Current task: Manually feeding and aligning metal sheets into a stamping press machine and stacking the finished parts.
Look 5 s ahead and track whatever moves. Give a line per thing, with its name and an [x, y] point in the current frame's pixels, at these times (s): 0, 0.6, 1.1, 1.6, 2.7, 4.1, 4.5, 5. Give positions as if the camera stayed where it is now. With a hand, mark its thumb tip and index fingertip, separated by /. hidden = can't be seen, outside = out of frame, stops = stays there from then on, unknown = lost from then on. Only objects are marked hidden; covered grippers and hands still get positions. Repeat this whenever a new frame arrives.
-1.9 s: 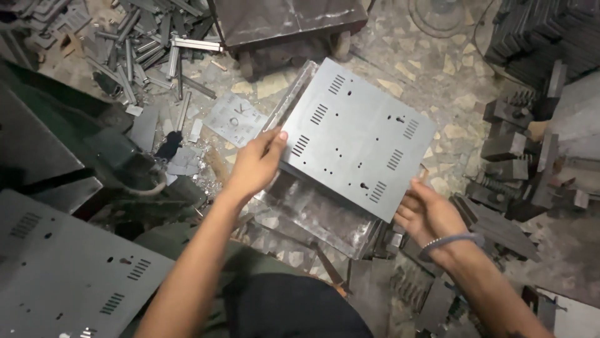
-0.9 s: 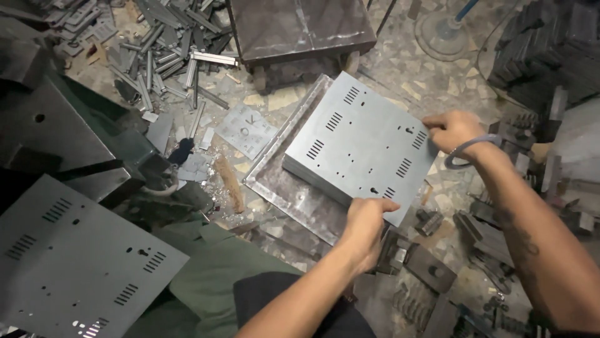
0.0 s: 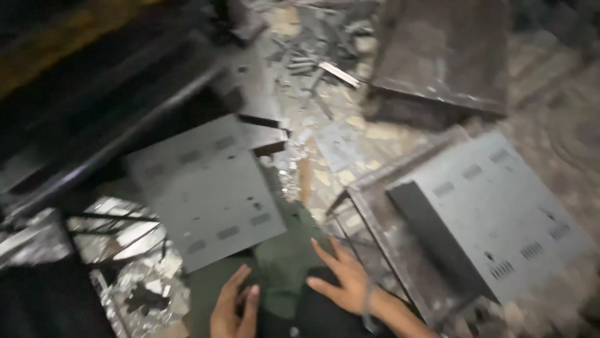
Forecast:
slotted grey metal sheet: [206, 190] [209, 205] [214, 206] [181, 223] stops
slotted grey metal sheet: hidden outside outside outside outside [140, 115] [164, 105] [175, 95]
left hand: [256, 293]/[250, 276] [182, 231]/[181, 239] [184, 243]/[191, 244] [95, 284]/[68, 274] outside [64, 174]/[83, 170] [85, 160]/[104, 159] [91, 152]/[111, 149]
right hand: [314, 283]/[315, 242] [272, 290]/[268, 298] unknown

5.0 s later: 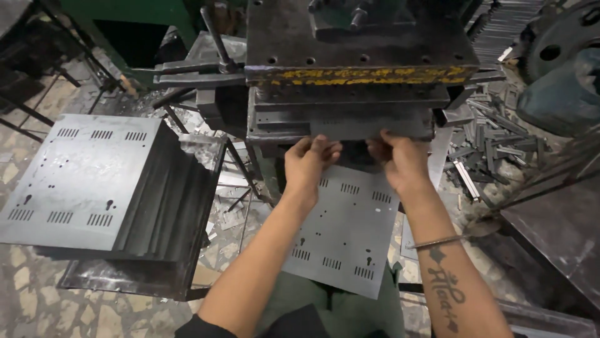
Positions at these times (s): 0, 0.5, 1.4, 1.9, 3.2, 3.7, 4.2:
slotted grey metal sheet: [367, 125] [325, 124] [329, 131] [345, 233] [328, 225] stops
slotted grey metal sheet: [80, 177] [80, 177] [80, 177] [80, 177] [95, 198] [62, 196] outside
left hand: [318, 136]/[326, 141] [275, 135]/[282, 141] [280, 135]/[273, 137] [282, 278]/[277, 276] [33, 268]/[50, 258] [10, 279]/[22, 279] outside
right hand: [385, 129]/[387, 130] [343, 130]/[344, 137] [347, 135]/[345, 137] [351, 303]/[346, 301] [345, 275]/[333, 277] [348, 280]/[336, 284] [343, 279]/[331, 282]

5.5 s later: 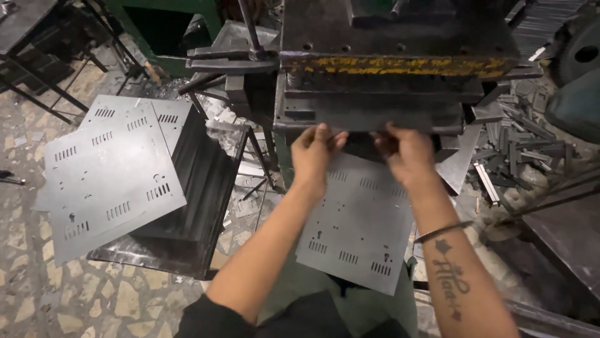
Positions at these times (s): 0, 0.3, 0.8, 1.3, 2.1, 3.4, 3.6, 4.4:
slotted grey metal sheet: [370, 116] [355, 115] [358, 112] [360, 119] [365, 226] [360, 236] stops
slotted grey metal sheet: [112, 180] [112, 180] [112, 180] [112, 180] [112, 180] [296, 155] [366, 151] [368, 119]
left hand: [319, 126]/[326, 127] [302, 124]/[312, 127] [303, 123]/[313, 126] [304, 123]/[313, 127] [303, 266]/[304, 264] [233, 169]/[245, 169] [310, 148]/[318, 155] [308, 125]/[313, 128]
right hand: [389, 119]/[391, 124] [372, 122]/[374, 126] [371, 120]/[373, 126] [373, 121]/[373, 124] [367, 296]/[364, 290] [336, 253]/[327, 230] [393, 186]/[389, 189] [387, 125]/[388, 129]

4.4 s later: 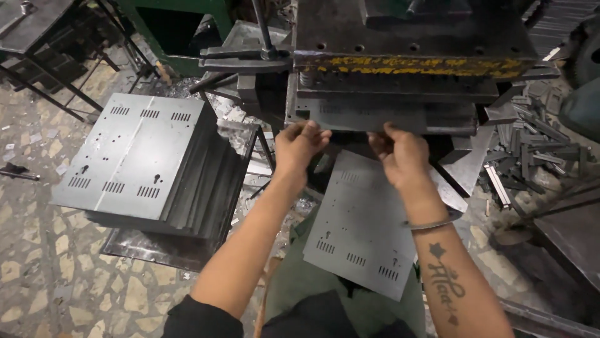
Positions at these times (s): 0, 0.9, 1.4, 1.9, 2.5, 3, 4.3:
slotted grey metal sheet: [367, 116] [371, 115] [358, 113] [361, 115] [373, 136] [363, 228] [360, 227]
slotted grey metal sheet: [131, 150] [131, 150] [131, 150] [131, 150] [131, 150] [131, 150] [96, 146]
left hand: [308, 123]/[313, 126] [317, 121]/[323, 124] [302, 121]/[308, 123] [303, 122]/[309, 123] [309, 149]/[315, 147] [286, 229]/[284, 218] outside
right hand: [387, 123]/[389, 127] [389, 119]/[392, 125] [380, 118]/[380, 126] [382, 119]/[381, 124] [395, 146]/[382, 159] [375, 299]/[361, 314] [383, 238]/[372, 245]

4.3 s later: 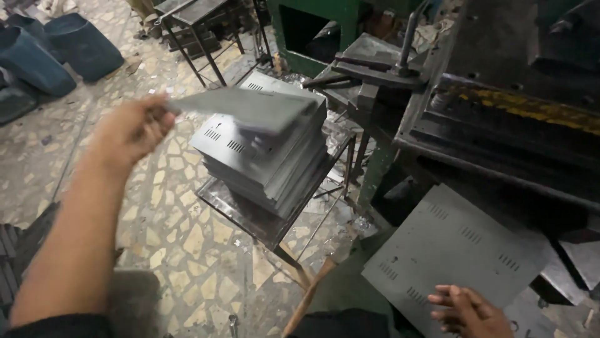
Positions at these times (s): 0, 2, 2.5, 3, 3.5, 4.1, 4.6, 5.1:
slotted grey metal sheet: [244, 106] [234, 153] [326, 170] [490, 191] [503, 173] [493, 169] [477, 163] [475, 162]
left hand: [158, 97]/[166, 101] [177, 196]/[181, 195] [258, 202]/[266, 193] [430, 174]/[429, 186] [444, 160]/[445, 165] [438, 156]/[441, 161] [424, 156]/[420, 156] [423, 158]/[413, 167]
right hand: [459, 291]/[440, 292] outside unknown

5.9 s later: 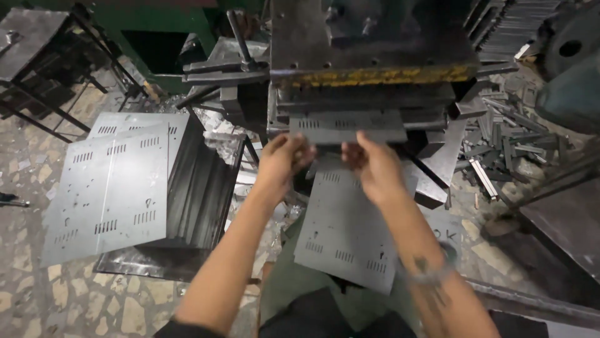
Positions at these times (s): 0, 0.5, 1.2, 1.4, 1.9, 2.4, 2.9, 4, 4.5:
slotted grey metal sheet: [346, 127] [353, 228] [353, 211] [343, 215] [343, 215] [343, 215] [343, 215] [343, 215] hidden
slotted grey metal sheet: [111, 191] [111, 191] [111, 191] [111, 191] [93, 199] [355, 145] [361, 114] [349, 125] [361, 216]
left hand: [300, 140]/[299, 143] [292, 249]/[280, 248] [301, 200]/[292, 191] [183, 182]/[169, 173] [15, 252]/[40, 250] [301, 152]/[307, 155] [306, 128]/[313, 130] [296, 126]/[299, 127] [298, 254]/[301, 251]
right hand: [361, 137]/[360, 148] [365, 293]/[352, 306] [406, 231]/[406, 230] [426, 226]/[425, 224] [373, 240]/[365, 239] [376, 169]/[367, 177] [380, 118]/[379, 123] [365, 121]/[366, 125] [365, 283]/[364, 279]

